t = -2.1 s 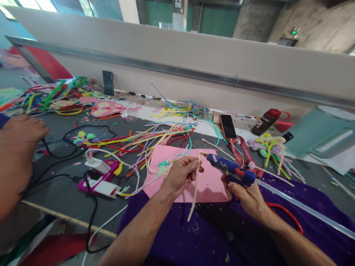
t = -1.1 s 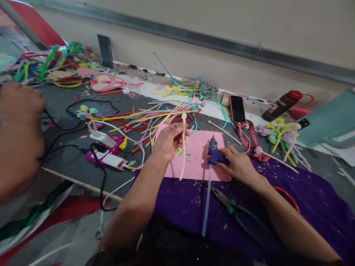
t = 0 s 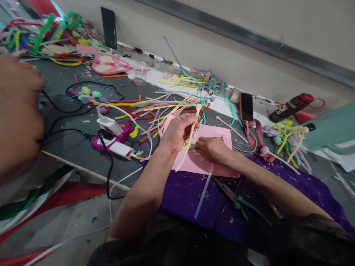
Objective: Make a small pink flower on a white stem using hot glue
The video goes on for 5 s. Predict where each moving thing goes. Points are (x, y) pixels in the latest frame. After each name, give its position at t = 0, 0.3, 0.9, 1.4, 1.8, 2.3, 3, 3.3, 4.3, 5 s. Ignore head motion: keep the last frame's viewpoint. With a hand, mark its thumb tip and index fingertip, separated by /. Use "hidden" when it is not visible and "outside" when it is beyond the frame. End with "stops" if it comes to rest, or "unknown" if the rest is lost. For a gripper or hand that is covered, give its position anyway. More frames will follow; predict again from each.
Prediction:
right hand: (197, 149)/(198, 149) (198, 149)/(196, 148) (204, 149)/(206, 151) (203, 147)/(206, 149) (200, 144)/(202, 146) (195, 152)/(199, 151) (199, 152)/(201, 152) (202, 150)/(204, 150) (212, 144)/(212, 145) (206, 145)/(205, 144)

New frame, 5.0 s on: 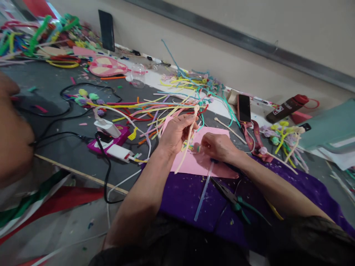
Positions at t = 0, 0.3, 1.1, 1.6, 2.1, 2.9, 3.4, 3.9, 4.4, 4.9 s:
white pipe cleaner stem with bud: (189, 141) (188, 141) (190, 141) (197, 148) (196, 147) (199, 152) (201, 151) (212, 161) (212, 159) (208, 160)
small pink pipe cleaner petal: hidden hidden hidden (214, 134) (205, 139) (214, 136) (214, 137) (223, 132) (217, 135) (222, 132)
left hand: (196, 118)/(197, 121) (195, 117)/(196, 119) (198, 119)/(199, 122) (207, 127)/(207, 131) (208, 127)/(208, 131) (213, 130)/(212, 137) (212, 129)/(211, 135) (217, 133)/(215, 142) (217, 136)/(215, 141) (213, 133)/(212, 139)
right hand: (205, 146)/(204, 146) (203, 139)/(200, 140) (204, 144)/(203, 145) (218, 137)/(213, 137) (209, 144)/(205, 142) (217, 137)/(217, 140) (217, 143)/(213, 140) (227, 131)/(224, 132) (219, 133)/(217, 136) (225, 135)/(224, 133)

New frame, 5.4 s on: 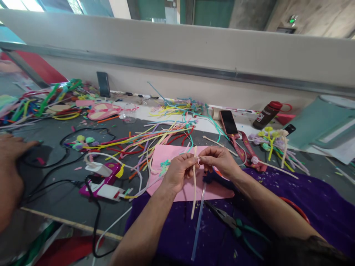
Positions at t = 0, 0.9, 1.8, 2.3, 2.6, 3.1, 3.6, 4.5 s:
white pipe cleaner stem with bud: (195, 185) (196, 183) (192, 191) (187, 189) (185, 186) stops
small pink pipe cleaner petal: (199, 159) (203, 158) (207, 154) (208, 157) (208, 158) (209, 160) stops
left hand: (198, 159)/(197, 164) (203, 163)/(200, 167) (203, 165)/(201, 171) (204, 168)/(200, 173) (204, 169)/(200, 174) (204, 168)/(205, 172) stops
right hand: (200, 159)/(200, 160) (203, 161)/(204, 165) (210, 153)/(210, 155) (212, 156)/(213, 160) (211, 158)/(213, 161) (212, 161)/(215, 164) (211, 161)/(212, 164) (211, 158)/(212, 161)

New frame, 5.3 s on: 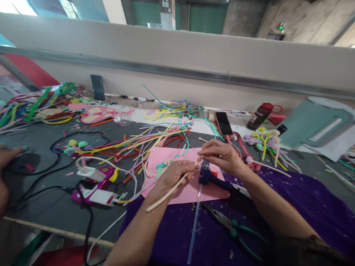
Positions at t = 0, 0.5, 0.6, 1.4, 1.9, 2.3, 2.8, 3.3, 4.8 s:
white pipe cleaner stem with bud: (175, 187) (175, 187) (175, 186) (176, 189) (176, 189) (176, 189) (177, 188) (185, 177) (152, 171)
small pink pipe cleaner petal: (199, 162) (199, 162) (199, 162) (200, 162) (201, 163) (200, 162) (199, 160) (187, 149) hidden
left hand: (198, 166)/(199, 171) (197, 167)/(200, 170) (197, 167)/(200, 171) (198, 168)/(201, 171) (198, 168)/(201, 171) (198, 168)/(201, 171) (196, 165)/(199, 168) (189, 157)/(192, 158) (153, 149)/(157, 151)
right hand: (205, 159)/(198, 155) (204, 159)/(197, 157) (205, 156)/(198, 154) (202, 156)/(199, 160) (201, 156)/(199, 161) (201, 157)/(199, 161) (210, 145)/(199, 147) (196, 162)/(192, 161) (192, 174)/(186, 172)

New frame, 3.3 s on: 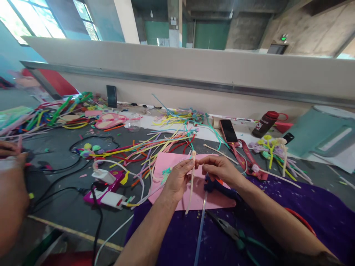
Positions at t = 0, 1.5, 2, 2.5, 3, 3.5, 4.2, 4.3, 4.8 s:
white pipe cleaner stem with bud: (192, 183) (161, 175) (159, 175) (163, 178) (180, 188) (184, 184) (183, 187) stops
left hand: (196, 162)/(199, 163) (163, 153)/(166, 155) (165, 155)/(168, 157) (169, 156)/(172, 160) (188, 164)/(189, 168) (191, 162)/(193, 165) (192, 163)/(194, 168) stops
right hand: (203, 168)/(198, 167) (198, 179)/(192, 178) (176, 189)/(176, 189) (177, 183)/(175, 183) (190, 167)/(192, 171) (196, 162)/(197, 165) (195, 164)/(197, 165) (195, 164)/(197, 166) (196, 168)/(194, 169)

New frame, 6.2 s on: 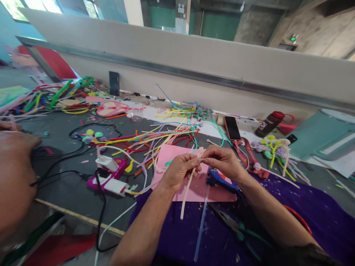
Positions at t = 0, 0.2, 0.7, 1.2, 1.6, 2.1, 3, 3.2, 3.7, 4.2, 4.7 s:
white pipe cleaner stem with bud: (189, 183) (188, 181) (189, 181) (189, 180) (189, 179) (194, 173) (188, 178) (184, 173) (164, 167) stops
small pink pipe cleaner petal: (201, 155) (199, 153) (201, 155) (201, 155) (198, 154) (200, 153) (199, 154) (190, 148) hidden hidden hidden
left hand: (201, 160)/(199, 165) (199, 158)/(197, 163) (202, 161)/(199, 165) (201, 159)/(199, 165) (201, 158)/(198, 164) (199, 157)/(200, 161) (199, 157)/(197, 162) (192, 154)/(192, 157) (171, 148)/(174, 151) stops
right hand: (203, 160)/(202, 161) (205, 152)/(203, 153) (202, 158)/(204, 159) (204, 158)/(204, 156) (204, 161)/(200, 162) (203, 156)/(205, 158) (206, 155)/(208, 158) (201, 165)/(203, 167) (198, 182)/(197, 184) (186, 172)/(184, 172) (186, 180)/(185, 179)

